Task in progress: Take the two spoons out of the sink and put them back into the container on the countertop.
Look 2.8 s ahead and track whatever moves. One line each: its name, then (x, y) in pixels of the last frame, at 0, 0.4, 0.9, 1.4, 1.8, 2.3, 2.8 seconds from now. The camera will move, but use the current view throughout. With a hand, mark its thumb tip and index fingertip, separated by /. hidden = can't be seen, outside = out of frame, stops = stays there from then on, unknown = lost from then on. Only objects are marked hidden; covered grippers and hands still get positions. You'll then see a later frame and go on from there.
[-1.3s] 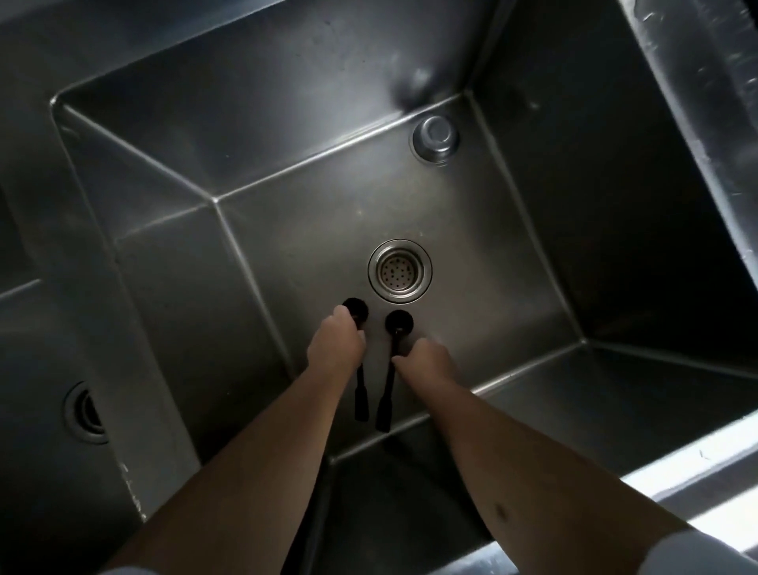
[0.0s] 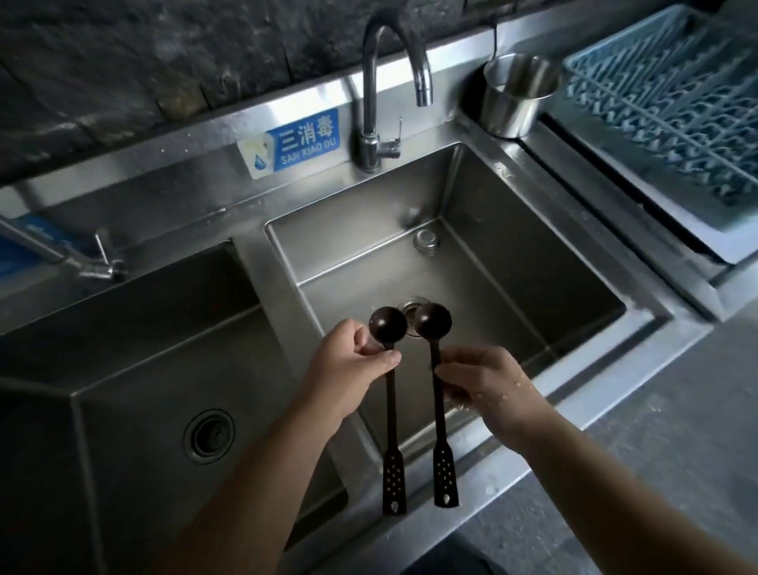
dark long-handled measuring spoon: (391, 409) outside outside hidden hidden hidden hidden
dark long-handled measuring spoon: (438, 405) outside hidden hidden hidden hidden hidden
left hand: (395, 357)/(360, 349) outside/(397, 566) outside unknown
right hand: (439, 377)/(437, 387) outside outside unknown

